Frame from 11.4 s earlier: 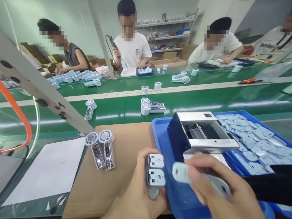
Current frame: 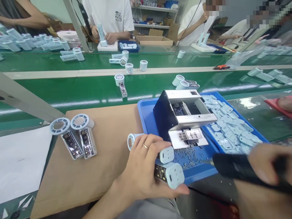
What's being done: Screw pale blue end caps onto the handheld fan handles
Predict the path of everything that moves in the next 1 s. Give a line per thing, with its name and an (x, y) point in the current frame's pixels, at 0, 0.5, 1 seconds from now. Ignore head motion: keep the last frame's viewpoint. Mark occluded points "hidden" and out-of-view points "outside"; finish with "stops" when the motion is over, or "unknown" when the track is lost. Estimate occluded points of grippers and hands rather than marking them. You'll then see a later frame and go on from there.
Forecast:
black electric screwdriver: hidden (286, 136) (288, 127)

